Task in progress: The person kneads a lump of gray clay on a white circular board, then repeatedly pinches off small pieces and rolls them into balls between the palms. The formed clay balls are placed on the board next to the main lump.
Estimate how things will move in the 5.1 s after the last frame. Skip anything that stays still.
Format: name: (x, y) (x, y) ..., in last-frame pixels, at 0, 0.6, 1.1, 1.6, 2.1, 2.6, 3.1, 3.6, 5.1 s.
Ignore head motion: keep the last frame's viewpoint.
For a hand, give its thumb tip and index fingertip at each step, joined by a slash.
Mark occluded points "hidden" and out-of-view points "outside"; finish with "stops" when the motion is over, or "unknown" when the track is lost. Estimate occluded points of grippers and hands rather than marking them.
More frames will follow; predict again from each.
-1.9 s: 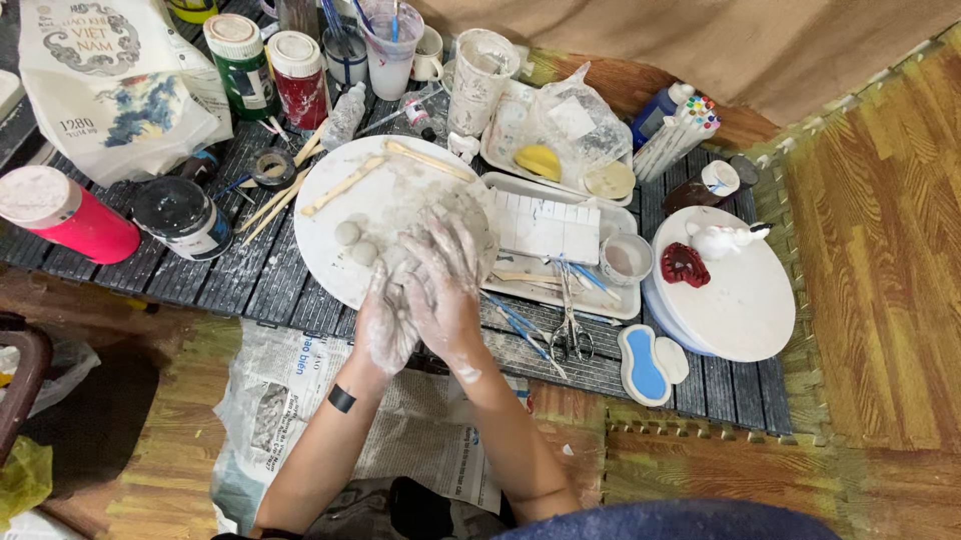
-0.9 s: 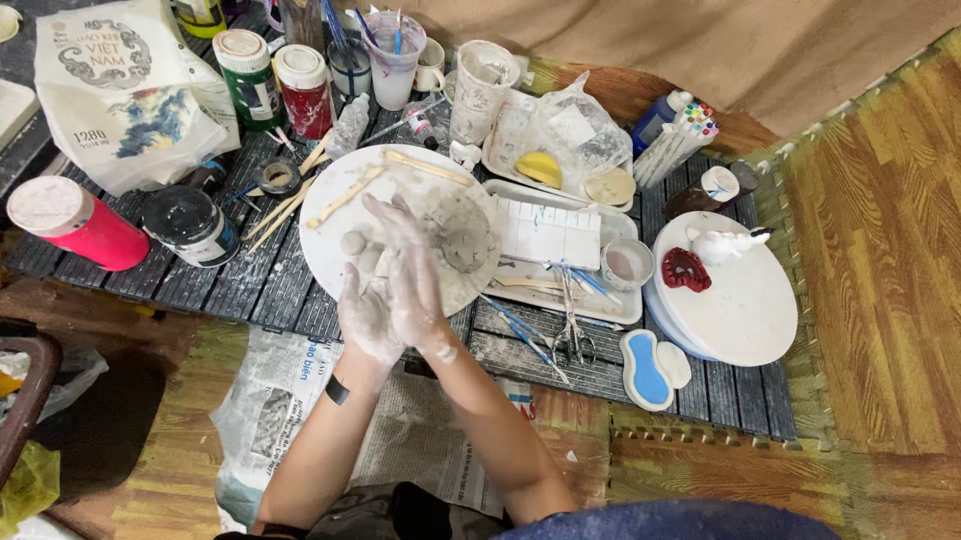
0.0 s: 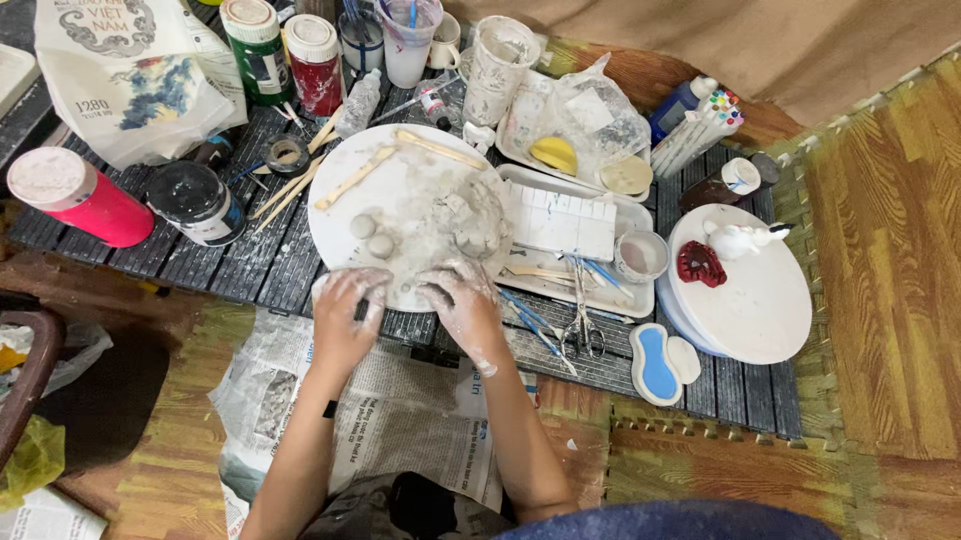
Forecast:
small gray clay piece: (402, 285) (402, 284) (401, 285) (401, 285) (399, 282) (401, 280) (399, 278) (402, 279) (444, 215)
left hand: (378, 289)/(382, 277) (393, 310)/(389, 285) (399, 305)/(395, 284) (393, 310)/(386, 291) (392, 314)/(386, 298) (396, 320)/(388, 291) (397, 315)/(395, 283) (402, 317)/(390, 284) (437, 243)/(430, 210)
right hand: (422, 292)/(422, 275) (423, 294)/(418, 271) (423, 296)/(422, 271) (420, 300)/(421, 286) (422, 293)/(420, 278) (426, 291)/(423, 279) (427, 291)/(423, 277) (427, 291)/(422, 277) (461, 221)/(469, 213)

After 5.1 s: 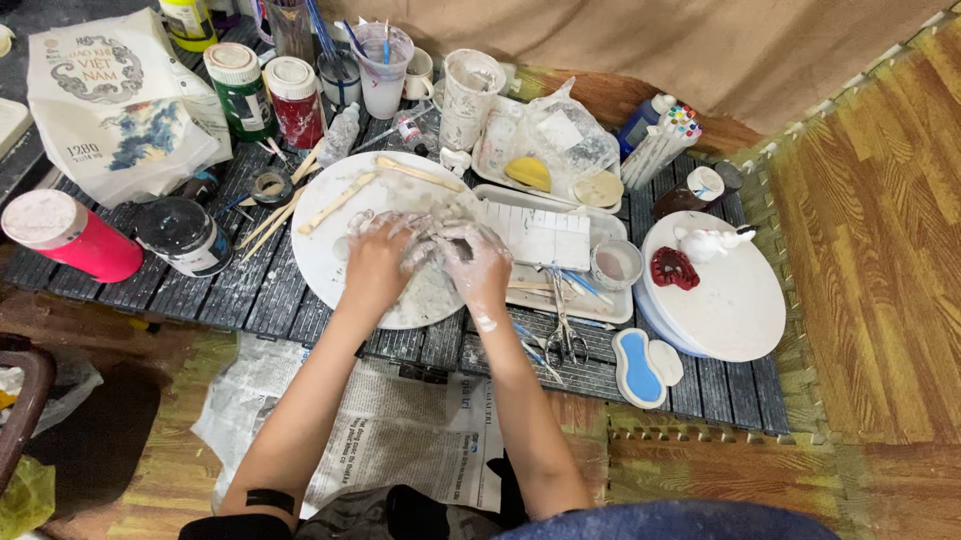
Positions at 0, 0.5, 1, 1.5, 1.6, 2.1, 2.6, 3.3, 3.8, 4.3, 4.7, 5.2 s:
small gray clay piece: (425, 235) (394, 297) (392, 302) (377, 318) (379, 315) hidden hidden hidden hidden (403, 291) (399, 296) (383, 300)
left hand: (421, 262)/(412, 231) (414, 296)/(413, 268) (358, 286)/(381, 272) (359, 283)/(393, 262) (361, 285)/(395, 264) (329, 330)/(366, 278) (341, 277)/(393, 240) (336, 263)/(383, 225) (355, 261)/(404, 236) (355, 245)/(411, 219) (357, 248)/(414, 225) (368, 319)/(366, 298)
right hand: (442, 240)/(449, 232) (459, 287)/(465, 270) (432, 313)/(433, 301) (380, 337)/(380, 320) (391, 323)/(391, 307) (332, 339)/(338, 267) (339, 297)/(354, 227) (345, 266)/(355, 215) (363, 278)/(362, 224) (413, 311)/(410, 291) (410, 315)/(407, 301) (407, 311)/(401, 289)

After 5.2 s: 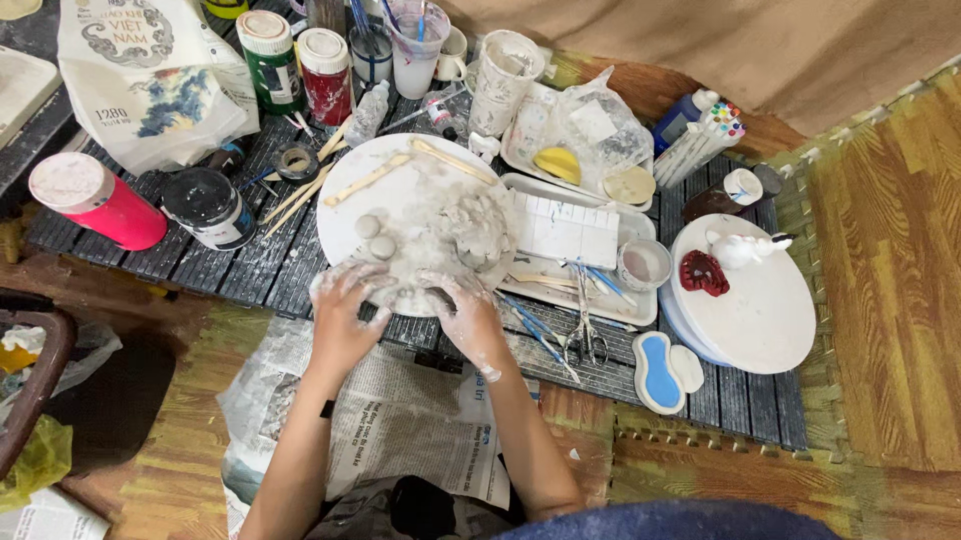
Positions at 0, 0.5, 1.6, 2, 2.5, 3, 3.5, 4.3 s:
small gray clay piece: (404, 285) (404, 284) (418, 284) (426, 285) (417, 286) (428, 299) (417, 287) (425, 257)
left hand: (388, 304)/(387, 282) (391, 314)/(386, 286) (410, 301)/(407, 288) (420, 294)/(420, 277) (412, 290)/(401, 274) (424, 304)/(426, 280) (421, 292)/(424, 264) (428, 267)/(423, 247)
right hand: (427, 298)/(422, 275) (427, 297)/(421, 277) (445, 289)/(439, 267) (449, 292)/(442, 270) (464, 285)/(448, 268) (434, 308)/(434, 293) (440, 303)/(438, 285) (477, 277)/(485, 287)

